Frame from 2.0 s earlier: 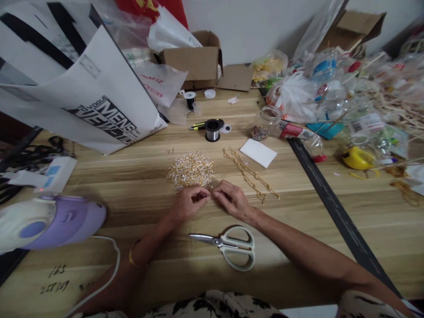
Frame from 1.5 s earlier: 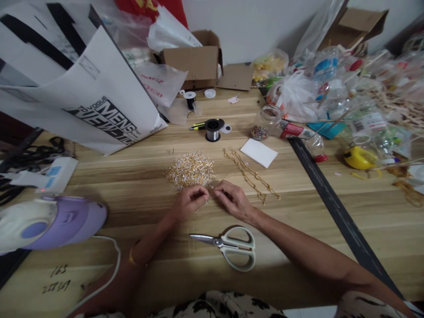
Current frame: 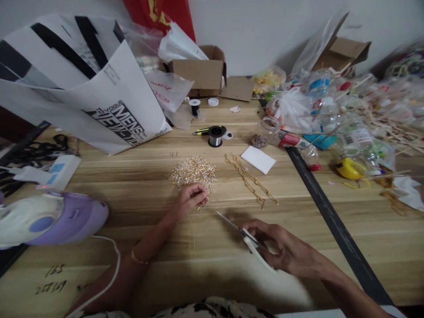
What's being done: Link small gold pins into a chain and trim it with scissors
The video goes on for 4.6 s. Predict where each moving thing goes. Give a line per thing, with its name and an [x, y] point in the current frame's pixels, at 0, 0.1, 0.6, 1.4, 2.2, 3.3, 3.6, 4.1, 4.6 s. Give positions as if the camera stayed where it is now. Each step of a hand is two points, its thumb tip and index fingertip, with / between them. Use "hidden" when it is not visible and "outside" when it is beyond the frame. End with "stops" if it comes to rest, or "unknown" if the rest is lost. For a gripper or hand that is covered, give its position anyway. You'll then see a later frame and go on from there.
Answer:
white-handled scissors: [246, 236] [244, 230] [238, 220] [225, 215] [233, 219] [237, 241] stops
left hand: [210, 194]/[206, 198] [210, 194]/[206, 198] [211, 195]/[208, 198] [215, 200]/[213, 202] [214, 199]/[210, 201] [205, 198]/[208, 194] [199, 198]/[205, 197] [197, 200]/[197, 204] [193, 200]/[194, 206]
right hand: [257, 250]/[240, 233] [251, 245]/[237, 226] [239, 251]/[233, 213] [225, 229]/[220, 208] [236, 230]/[226, 214] [210, 209]/[211, 210] [215, 206]/[218, 213] [220, 206]/[215, 210] [219, 216]/[214, 217]

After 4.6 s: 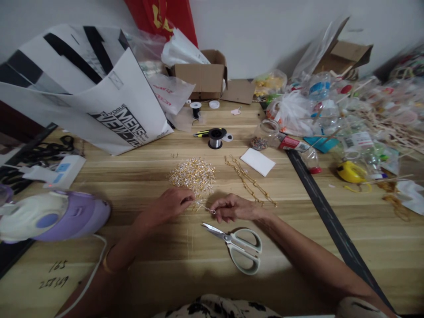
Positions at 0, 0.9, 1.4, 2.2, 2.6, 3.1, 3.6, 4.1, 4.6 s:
left hand: [192, 201]/[192, 206] [195, 207]/[188, 213] [203, 206]/[199, 212] [205, 206]/[203, 213] [206, 213]/[202, 211] [206, 212]/[203, 212] [205, 210]/[204, 208] stops
right hand: [217, 217]/[212, 217] [199, 241]/[189, 236] [203, 222]/[206, 216] [206, 212]/[208, 213] [205, 211]/[207, 213] [204, 212]/[206, 208] [206, 209]/[204, 206] [208, 205]/[207, 205] [209, 203]/[209, 204]

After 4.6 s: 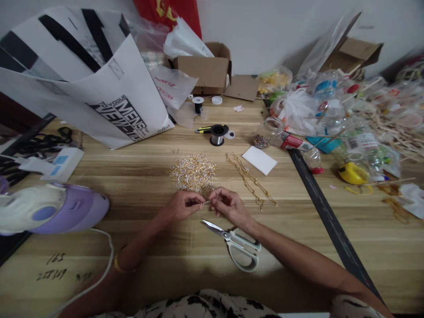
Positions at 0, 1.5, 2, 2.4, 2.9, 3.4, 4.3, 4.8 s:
white-handled scissors: [234, 241] [229, 241] [248, 225] [233, 218] [224, 217] [223, 214] [221, 214] [221, 218]
short gold pin chain: [205, 204] [199, 205] stops
right hand: [210, 200]/[210, 201] [247, 248]/[226, 231] [254, 237]/[243, 214] [236, 241]/[229, 205] [228, 232]/[220, 205] [226, 230]/[217, 204] [225, 224]/[217, 204] [226, 228]/[219, 209]

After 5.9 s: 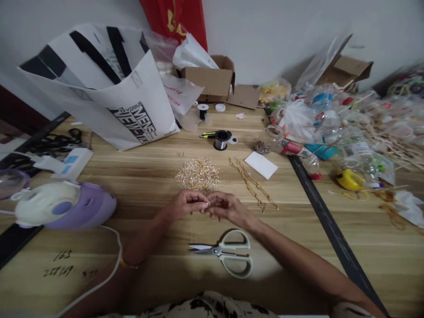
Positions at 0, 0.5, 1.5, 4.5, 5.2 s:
short gold pin chain: [206, 208] [207, 211] [194, 215] hidden [208, 212]
left hand: [207, 206]/[208, 205] [204, 211]/[205, 214] [183, 214]/[187, 213] [213, 222]/[214, 224] [209, 205]/[209, 210]
right hand: [208, 211]/[205, 203] [212, 212]/[210, 217] [214, 218]/[205, 215] [236, 211]/[219, 201] [231, 195]/[229, 198]

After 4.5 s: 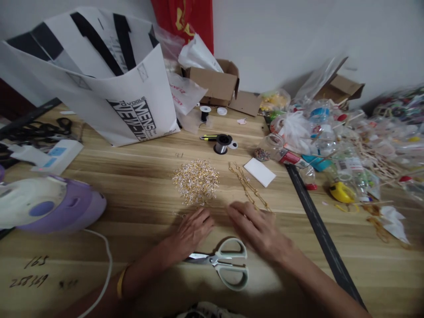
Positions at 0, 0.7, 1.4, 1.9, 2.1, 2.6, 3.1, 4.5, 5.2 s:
left hand: [211, 229]/[211, 231] [208, 211]/[209, 216] [210, 203]/[210, 207] [212, 201]/[214, 195] [216, 206]/[216, 202] [215, 204]/[213, 212] [213, 210]/[213, 215] [214, 222]/[212, 226] [210, 209]/[210, 212]
right hand: [238, 220]/[220, 208] [230, 201]/[228, 204] [224, 197]/[225, 186] [222, 189]/[225, 199] [219, 193]/[222, 202] [221, 197]/[224, 207] [223, 196]/[224, 196] [224, 212]/[222, 215] [220, 216]/[220, 219]

